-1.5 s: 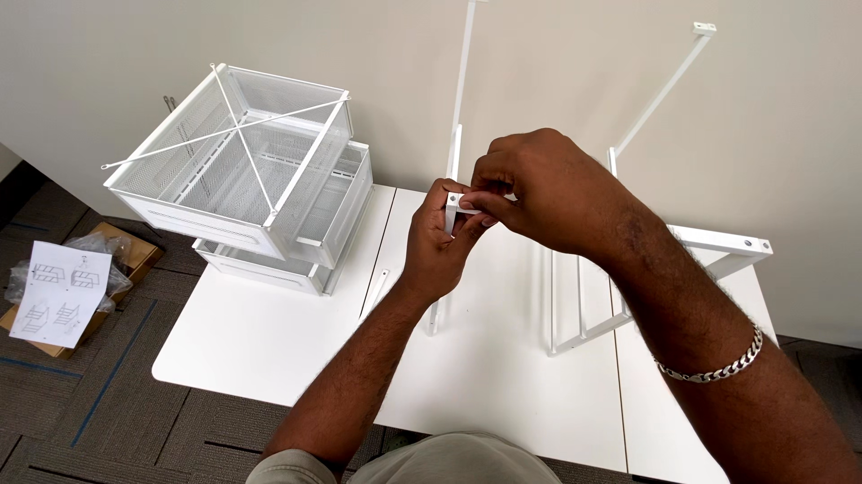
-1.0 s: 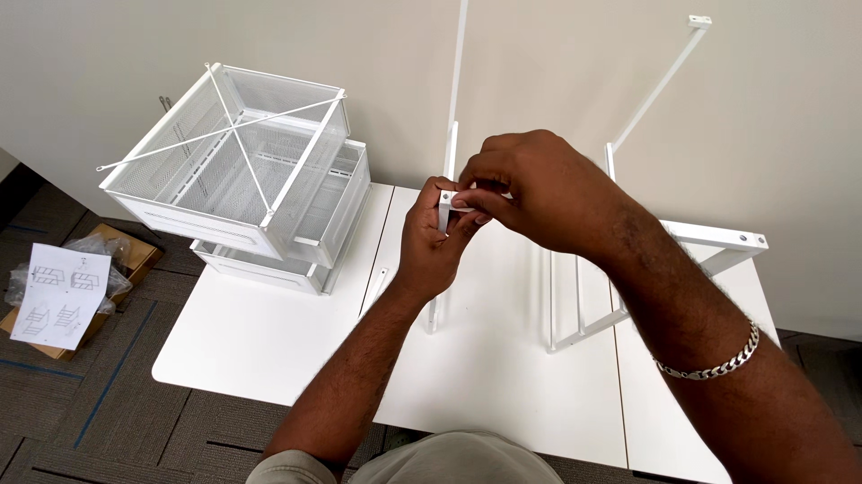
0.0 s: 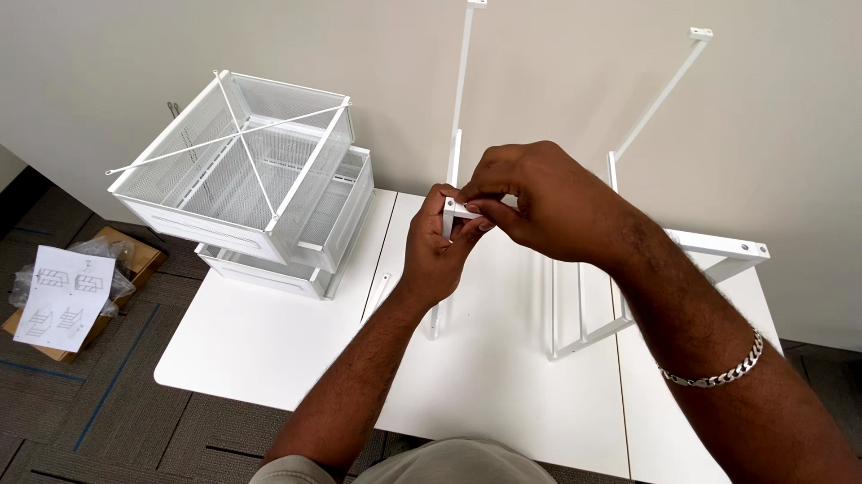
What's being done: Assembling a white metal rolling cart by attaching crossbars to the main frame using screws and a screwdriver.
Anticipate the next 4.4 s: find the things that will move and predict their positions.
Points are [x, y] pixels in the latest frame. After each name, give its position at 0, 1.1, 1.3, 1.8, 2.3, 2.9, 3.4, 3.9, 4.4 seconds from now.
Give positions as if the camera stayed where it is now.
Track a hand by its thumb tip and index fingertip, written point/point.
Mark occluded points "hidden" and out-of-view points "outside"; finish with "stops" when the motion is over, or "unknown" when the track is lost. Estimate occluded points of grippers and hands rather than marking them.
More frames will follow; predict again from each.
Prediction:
white metal cart frame with crossbar: [580, 282] [583, 278] [584, 282] [585, 286] [583, 281] [583, 282] [584, 291] [590, 290] [594, 232]
left hand: [486, 219]/[473, 213] [483, 219]/[470, 216] [485, 217]/[472, 215] [479, 217]/[468, 214] [479, 217]/[465, 214] [482, 213]/[469, 214] [485, 213]/[472, 214] [483, 215]/[472, 212] [471, 220]/[458, 200]
right hand: [478, 203]/[474, 212] [477, 203]/[472, 209] [475, 203]/[475, 208] [470, 205]/[465, 203] [474, 201]/[470, 209] [472, 206]/[476, 211] [465, 209]/[478, 213] [496, 201]/[488, 181] [825, 219]/[810, 217]

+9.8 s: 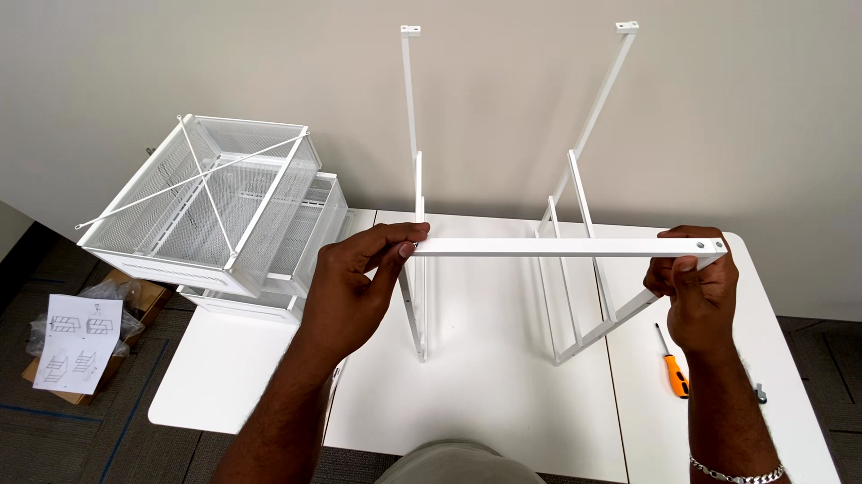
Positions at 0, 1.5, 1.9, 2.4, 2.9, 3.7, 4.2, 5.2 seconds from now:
white metal cart frame with crossbar: [558, 247] [568, 246] [527, 246] stops
small silver screw: hidden [462, 232] hidden hidden hidden hidden hidden [609, 240]
left hand: [406, 244]/[423, 234] [460, 235]/[457, 227] [712, 234]/[703, 247] [690, 242]/[699, 243] [696, 240]/[696, 237] [705, 239]/[731, 216] [710, 242]/[743, 216] [703, 245]/[739, 212]
right hand: [684, 252]/[666, 242] [683, 254]/[666, 247] [689, 255]/[669, 248] [670, 252]/[652, 243] [666, 249]/[649, 246] [665, 247]/[651, 251] stops

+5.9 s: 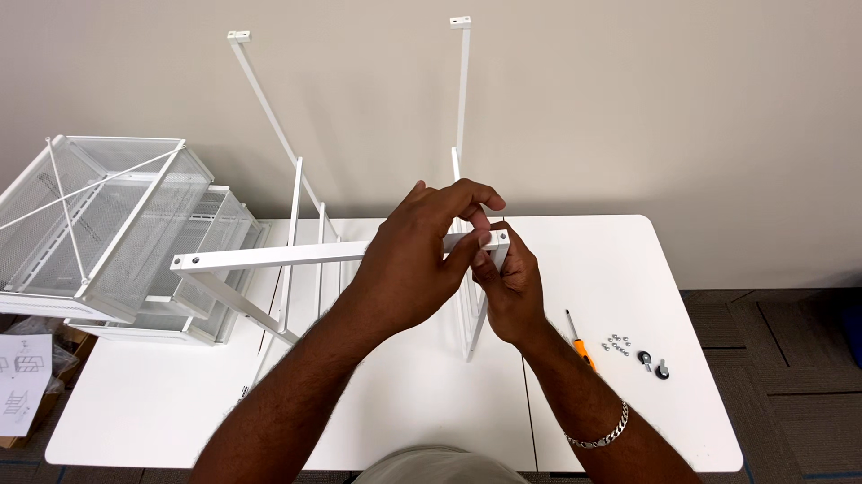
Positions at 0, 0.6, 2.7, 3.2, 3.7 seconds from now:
right hand: [475, 247]/[469, 252] [475, 246]/[472, 253] [623, 333]/[622, 328] [635, 350]/[636, 346] [635, 353]/[632, 352]

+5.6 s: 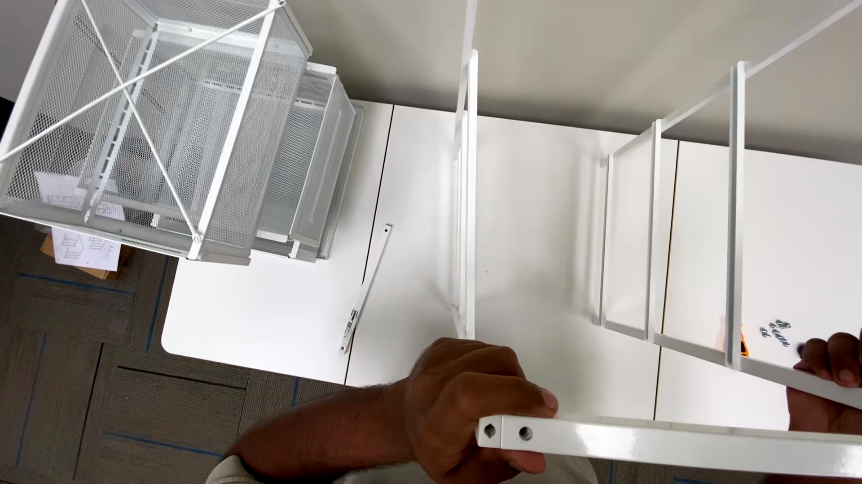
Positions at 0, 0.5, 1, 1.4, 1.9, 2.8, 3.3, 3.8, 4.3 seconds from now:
white metal cart frame with crossbar: [700, 445] [708, 445] [800, 480] outside outside outside outside outside outside
small silver screw: hidden hidden hidden outside [524, 480] [515, 468] [519, 466] [522, 464] hidden
left hand: [535, 451]/[533, 398] [546, 459]/[545, 398] [537, 439]/[548, 388] [539, 412]/[540, 363] [528, 423]/[526, 384] [521, 412]/[522, 378] [526, 415]/[525, 382] [522, 414]/[523, 388] [521, 412]/[522, 379]

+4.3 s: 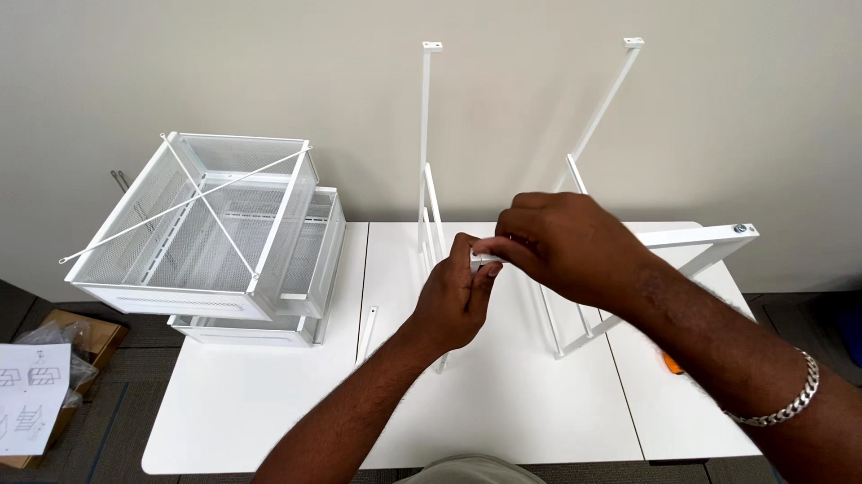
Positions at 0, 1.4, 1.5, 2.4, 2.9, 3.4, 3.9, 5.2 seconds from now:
white metal cart frame with crossbar: [583, 319] [623, 242] [628, 241] stops

